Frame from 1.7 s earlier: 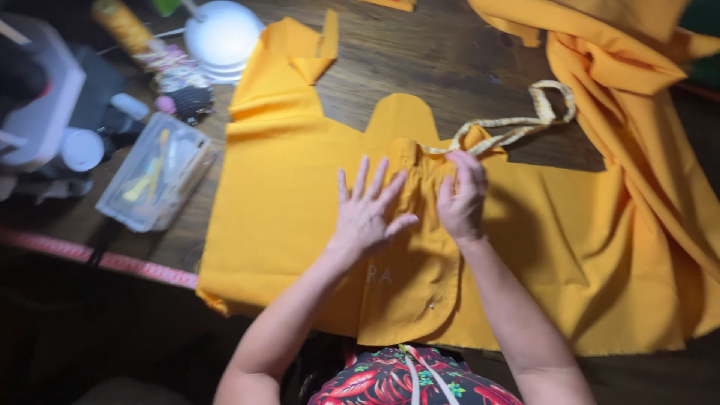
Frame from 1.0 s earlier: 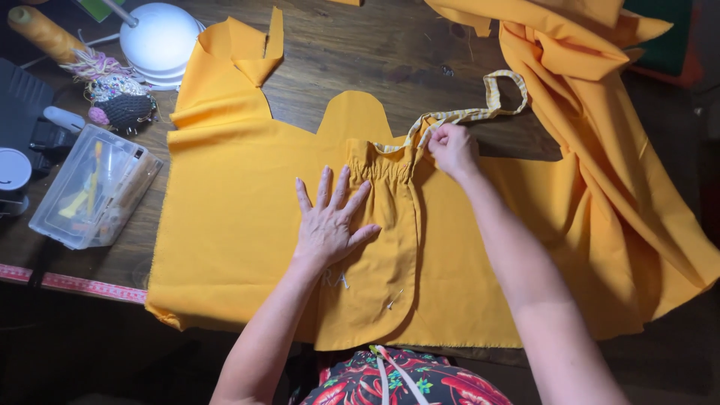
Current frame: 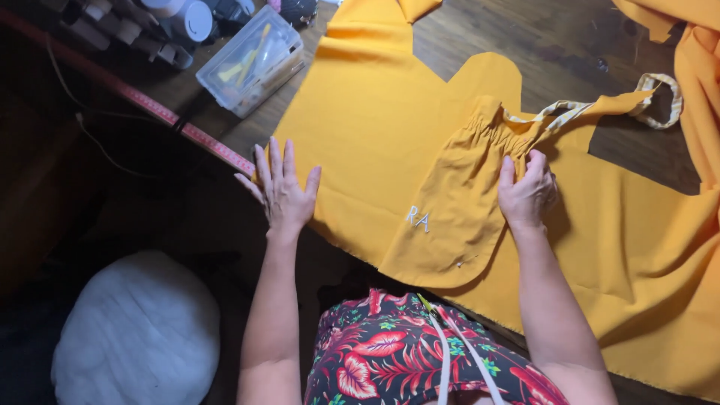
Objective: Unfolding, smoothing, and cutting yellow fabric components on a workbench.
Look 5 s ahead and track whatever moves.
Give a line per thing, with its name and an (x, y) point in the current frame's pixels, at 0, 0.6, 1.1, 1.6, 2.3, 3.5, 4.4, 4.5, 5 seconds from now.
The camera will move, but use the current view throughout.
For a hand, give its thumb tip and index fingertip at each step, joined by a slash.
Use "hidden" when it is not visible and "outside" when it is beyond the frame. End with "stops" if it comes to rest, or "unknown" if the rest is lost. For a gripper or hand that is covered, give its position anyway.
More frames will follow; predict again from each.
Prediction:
yellow gathered cap with embroidery and ties: (461, 202) (508, 183) (655, 77) stops
large yellow fabric piece: (512, 236) (517, 270) (514, 211) (568, 230) (582, 225) (559, 226) (549, 221) (555, 220) (558, 228)
left hand: (320, 170)/(291, 143) (294, 168)/(258, 161) (278, 175)/(258, 163) (461, 242)/(490, 222) (469, 283)/(500, 270) (436, 146)/(440, 113) (358, 203)/(354, 198) (363, 203)/(359, 194) (484, 226)/(508, 203)
right hand: (508, 161)/(529, 154) (577, 128)/(588, 121) (558, 121)/(573, 103) (501, 159)/(511, 144) (451, 104)/(441, 98) (507, 149)/(531, 139) (454, 245)/(461, 244) (453, 243)/(461, 244) (458, 259)/(471, 250)

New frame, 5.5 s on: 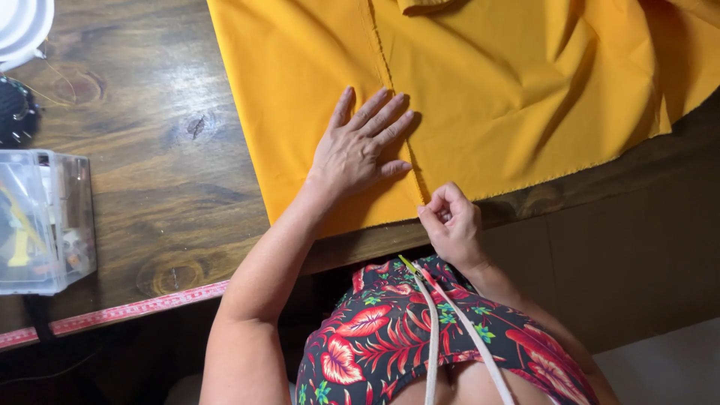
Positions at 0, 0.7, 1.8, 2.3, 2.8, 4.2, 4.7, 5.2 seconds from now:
yellow gathered cap with embroidery and ties: (428, 6) (428, 6) outside outside outside outside (237, 151) (281, 154)
large yellow fabric piece: (472, 96) (488, 76) stops
left hand: (412, 169)/(416, 113) (325, 133)/(279, 91) (338, 134)/(292, 91) (341, 141)/(291, 100) (357, 127)/(349, 88) (328, 29)/(324, 18) (268, 196)/(244, 177) (306, 252)/(274, 238)
right hand: (423, 208)/(433, 211) (327, 83)/(332, 35) outside outside outside unknown

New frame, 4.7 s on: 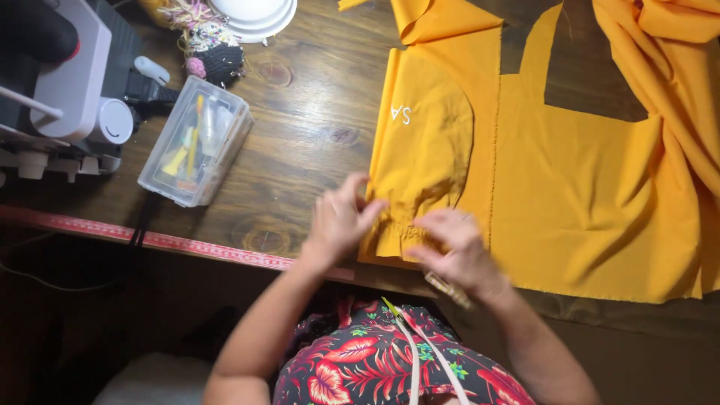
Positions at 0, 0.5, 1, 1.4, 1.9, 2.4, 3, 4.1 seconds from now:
yellow gathered cap with embroidery and ties: (421, 152) (420, 172) (422, 168) (474, 176) (582, 158) stops
large yellow fabric piece: (551, 186) (551, 186) (551, 186) (568, 197) (509, 210) (502, 203) (490, 189) (499, 181)
left hand: (383, 199)/(369, 178) (392, 255)/(368, 235) (374, 250)/(377, 244) (377, 227)/(367, 227) (390, 214)/(365, 208) (362, 191)/(353, 195) (364, 208)/(353, 196) (358, 256)/(350, 256)
right hand: (408, 249)/(415, 220) (452, 125)/(471, 107) (455, 141)/(466, 132) (504, 184)/(506, 176) (519, 163)/(528, 151) (469, 123)/(482, 107) (453, 79)/(463, 57) (381, 47)/(384, 47)

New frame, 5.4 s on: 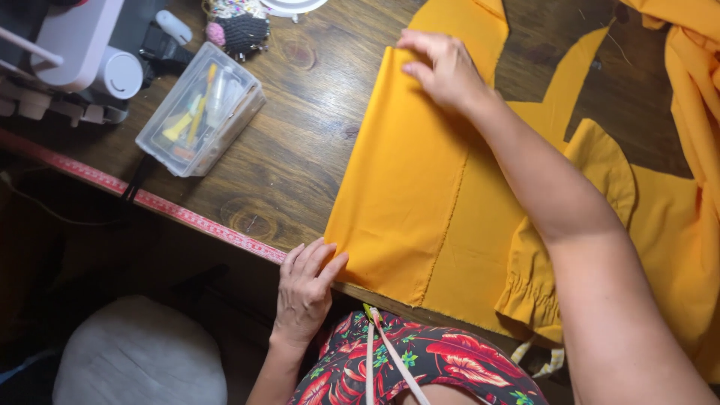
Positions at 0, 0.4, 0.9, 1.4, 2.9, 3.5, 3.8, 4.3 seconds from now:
yellow gathered cap with embroidery and ties: (574, 214) (574, 214) (574, 214) (574, 214) (518, 271) (381, 197) (384, 197) (378, 200)
large yellow fabric piece: (495, 219) (494, 268) (498, 220) (494, 221) (540, 256) stops
left hand: (325, 264)/(343, 256) (353, 283)/(356, 278) (367, 253)/(379, 219) (364, 269)/(381, 238) (459, 298)/(491, 250) (337, 254)/(314, 210) (327, 248)/(319, 222) (331, 239)/(325, 232)
right hand: (404, 73)/(401, 45) (458, 218)/(459, 201) (429, 241)/(445, 231) (429, 235)/(434, 241) (543, 230)/(561, 224) (434, 144)/(455, 128) (439, 131)/(453, 122) (463, 164)/(471, 158)

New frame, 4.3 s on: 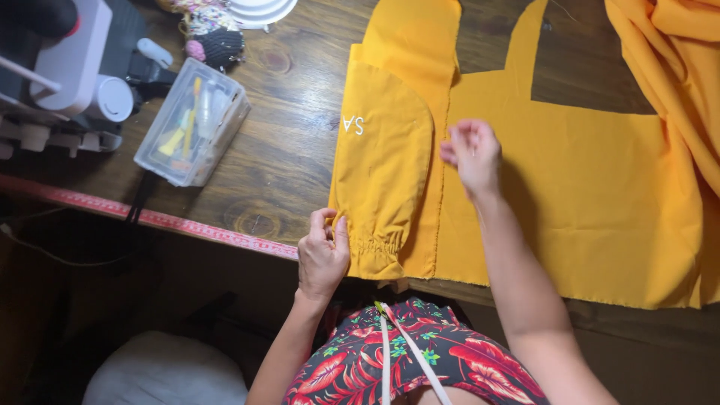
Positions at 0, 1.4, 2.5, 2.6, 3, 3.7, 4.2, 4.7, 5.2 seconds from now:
yellow gathered cap with embroidery and ties: (382, 169) (383, 173) (383, 180) (381, 179) (381, 180) (378, 185) stops
left hand: (343, 220)/(336, 215) (330, 211)/(323, 216) (337, 167)/(334, 173) (333, 166)/(330, 170) (338, 146)/(333, 154) (348, 73)/(346, 78) (346, 48)/(343, 48) (412, 14)/outside outside
right hand: (453, 131)/(459, 126) (416, 230)/(427, 234) (441, 161)/(448, 155) (438, 160)/(447, 153) (438, 158)/(439, 145) (436, 160)/(432, 147) (438, 158)/(433, 146) stops

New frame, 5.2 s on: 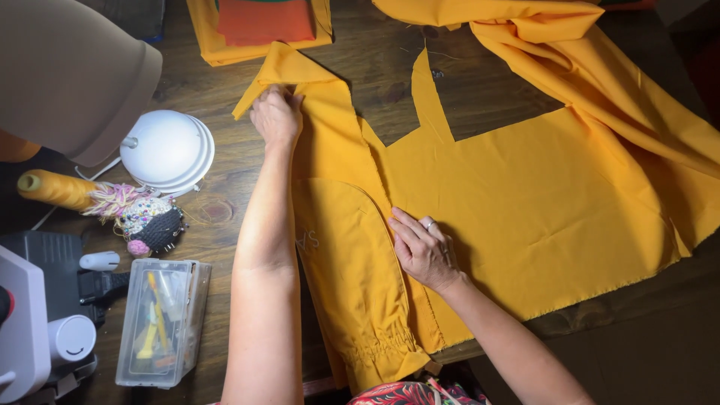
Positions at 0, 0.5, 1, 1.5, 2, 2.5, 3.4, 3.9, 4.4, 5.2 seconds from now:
yellow gathered cap with embroidery and ties: (353, 279) (353, 279) (352, 270) (356, 264) (357, 263) (355, 267) (362, 276) (363, 269) (366, 261) (357, 255)
large yellow fabric piece: (501, 219) (487, 227) stops
left hand: (300, 97)/(287, 99) (380, 208)/(378, 175) (352, 379)/(317, 348) (349, 369)/(341, 369) (341, 357)/(334, 360) (339, 352)/(325, 349) (334, 346)/(326, 358) (343, 356)/(334, 361) (329, 360)/(327, 367) (327, 383)/(323, 373)
right hand: (399, 234)/(390, 223) (406, 240)/(395, 236) (420, 351)/(418, 336) (406, 349)/(415, 324) (403, 346)/(411, 328) (392, 323)/(402, 301) (311, 203)/(330, 195) (309, 184)/(318, 178) stops

